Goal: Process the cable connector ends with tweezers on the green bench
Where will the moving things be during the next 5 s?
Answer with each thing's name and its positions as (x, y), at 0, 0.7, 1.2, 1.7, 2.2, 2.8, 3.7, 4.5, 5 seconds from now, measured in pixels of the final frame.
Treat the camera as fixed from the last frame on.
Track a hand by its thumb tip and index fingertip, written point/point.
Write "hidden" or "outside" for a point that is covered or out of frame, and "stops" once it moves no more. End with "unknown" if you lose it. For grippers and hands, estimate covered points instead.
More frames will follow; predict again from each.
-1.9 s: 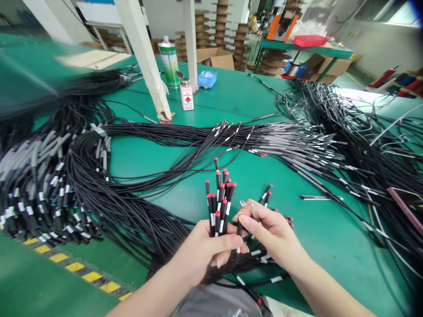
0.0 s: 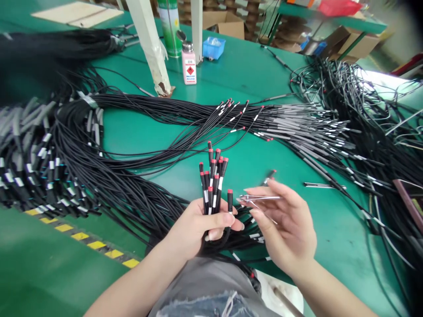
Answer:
bunch of black cables with red-tipped connectors: (213, 182) (211, 182) (211, 182) (209, 181) (212, 180) (226, 190) (210, 181) (207, 184) (209, 185)
small metal clipper tool: (255, 201) (244, 212) (251, 207) (243, 211) (249, 205) (251, 198) (244, 205) (247, 210) (243, 211)
left hand: (239, 216)/(231, 214) (239, 215)/(225, 216) (235, 212)/(235, 211) (231, 207)/(236, 208) (229, 201)/(237, 206) (238, 213)/(240, 215) (236, 209)/(230, 209) (230, 204)/(232, 207) (234, 210)/(232, 208)
right hand: (256, 210)/(271, 183) (245, 224)/(252, 208) (252, 218)/(262, 205) (242, 222)/(251, 207) (251, 210)/(258, 192) (235, 208)/(238, 214) (231, 219)/(230, 230) (244, 221)/(256, 203) (241, 223)/(250, 206)

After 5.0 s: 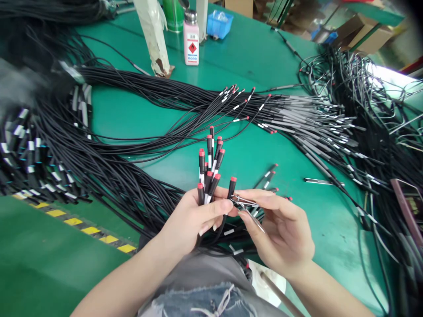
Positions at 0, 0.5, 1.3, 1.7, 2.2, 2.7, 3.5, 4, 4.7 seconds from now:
bunch of black cables with red-tipped connectors: (210, 176) (210, 176) (210, 177) (231, 187) (221, 185) (209, 178) (211, 177) (212, 178) (227, 182)
small metal clipper tool: (246, 205) (245, 204) (244, 202) (259, 190) (262, 185) (255, 199) (252, 204) (244, 206) (269, 184)
left hand: (237, 203)/(234, 201) (238, 205)/(235, 204) (235, 200)/(235, 202) (254, 224)/(247, 209) (246, 218)/(237, 212) (235, 203)/(234, 199) (239, 205)/(231, 202) (241, 204)/(227, 204) (242, 205)/(240, 211)
right hand: (242, 217)/(257, 201) (245, 213)/(257, 202) (245, 210)/(253, 199) (242, 198)/(243, 203) (252, 193)/(249, 202) (252, 212)/(271, 191) (247, 216)/(266, 202) (240, 215)/(248, 207) (251, 196)/(253, 208)

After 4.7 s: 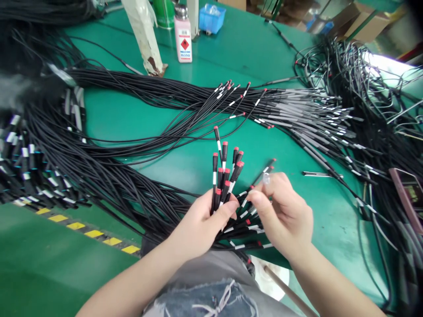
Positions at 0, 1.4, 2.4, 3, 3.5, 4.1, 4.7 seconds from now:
bunch of black cables with red-tipped connectors: (224, 180) (210, 174) (211, 176) (211, 175) (217, 177) (212, 180) (207, 179)
small metal clipper tool: (266, 180) (246, 199) (244, 199) (242, 202) (273, 196) (242, 202) (255, 199)
left hand: (239, 201)/(238, 208) (231, 198)/(228, 199) (232, 200)/(230, 203) (234, 199)/(225, 202) (232, 196)/(235, 198) (233, 200)/(229, 202) (232, 204)/(225, 199)
right hand: (248, 193)/(251, 204) (246, 211)/(258, 194) (244, 210)/(250, 198) (239, 211)/(247, 201) (259, 193)/(256, 184) (230, 216)/(230, 226) (251, 209)/(271, 184)

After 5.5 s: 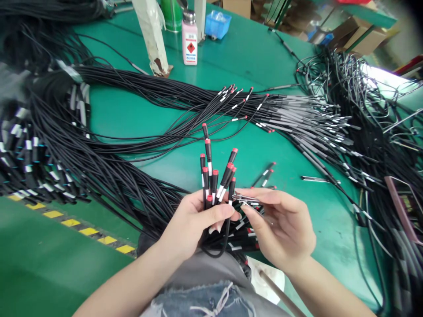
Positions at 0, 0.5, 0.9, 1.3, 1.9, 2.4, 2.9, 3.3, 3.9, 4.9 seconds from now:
bunch of black cables with red-tipped connectors: (215, 183) (216, 181) (215, 179) (205, 174) (195, 172) (191, 173) (204, 180) (205, 181) (208, 181) (204, 177)
small metal clipper tool: (248, 202) (247, 202) (256, 198) (228, 206) (234, 205) (229, 215) (249, 206) (249, 206) (250, 207) (259, 202)
left hand: (236, 206)/(230, 205) (234, 204)/(233, 212) (232, 198)/(231, 201) (222, 178)/(224, 177) (216, 179)/(210, 173) (222, 193)/(219, 184) (229, 204)/(231, 200) (232, 205)/(232, 200) (236, 207)/(231, 200) (226, 192)/(227, 194)
right hand: (246, 209)/(259, 200) (247, 213)/(261, 200) (255, 204)/(267, 189) (209, 223)/(216, 224) (223, 216)/(227, 227) (227, 228)/(222, 235) (244, 215)/(263, 202) (244, 215)/(260, 205) (244, 215)/(261, 207) (250, 209)/(268, 191)

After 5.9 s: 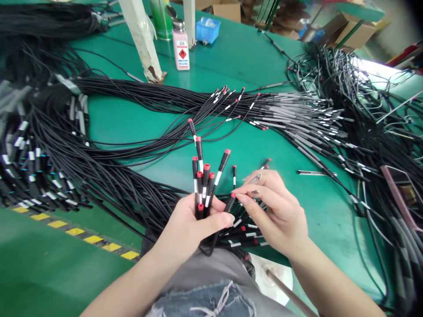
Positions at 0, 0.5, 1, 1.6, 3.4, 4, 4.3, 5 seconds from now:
bunch of black cables with red-tipped connectors: (206, 185) (207, 187) (208, 186) (204, 179) (188, 182) (191, 182) (193, 182) (193, 185)
small metal clipper tool: (256, 183) (255, 185) (253, 180) (236, 195) hidden (230, 196) (226, 199) (226, 204)
left hand: (234, 216)/(221, 211) (235, 220)/(222, 217) (236, 218)/(221, 213) (211, 178)/(222, 194) (213, 201)/(211, 197) (214, 203)/(212, 203) (216, 204)/(213, 207) (217, 209)/(213, 214)
right hand: (240, 195)/(233, 195) (243, 197)/(235, 197) (243, 196)/(235, 199) (225, 210)/(222, 214) unknown

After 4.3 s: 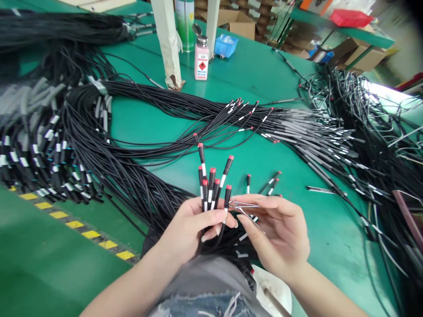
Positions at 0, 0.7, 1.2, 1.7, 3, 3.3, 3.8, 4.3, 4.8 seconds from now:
bunch of black cables with red-tipped connectors: (211, 188) (210, 191) (212, 190) (210, 189) (215, 196) (215, 200) (219, 196) stops
small metal clipper tool: (243, 208) (242, 212) (247, 213) (241, 213) (268, 193) (264, 193) (267, 187) (265, 189) (263, 188)
left hand: (233, 212)/(229, 214) (234, 216)/(228, 221) (233, 213)/(229, 212) (234, 212)/(225, 211) (236, 222)/(231, 218) (234, 224)/(232, 219) (234, 215)/(238, 221) (233, 216)/(233, 227) (233, 216)/(237, 223)
right hand: (243, 221)/(260, 205) (240, 222)/(252, 208) (244, 220)/(260, 208) (236, 224)/(248, 212) (249, 205)/(243, 203) (250, 206)/(244, 206) (252, 203)/(244, 201) (249, 204)/(242, 203) (249, 205)/(242, 204)

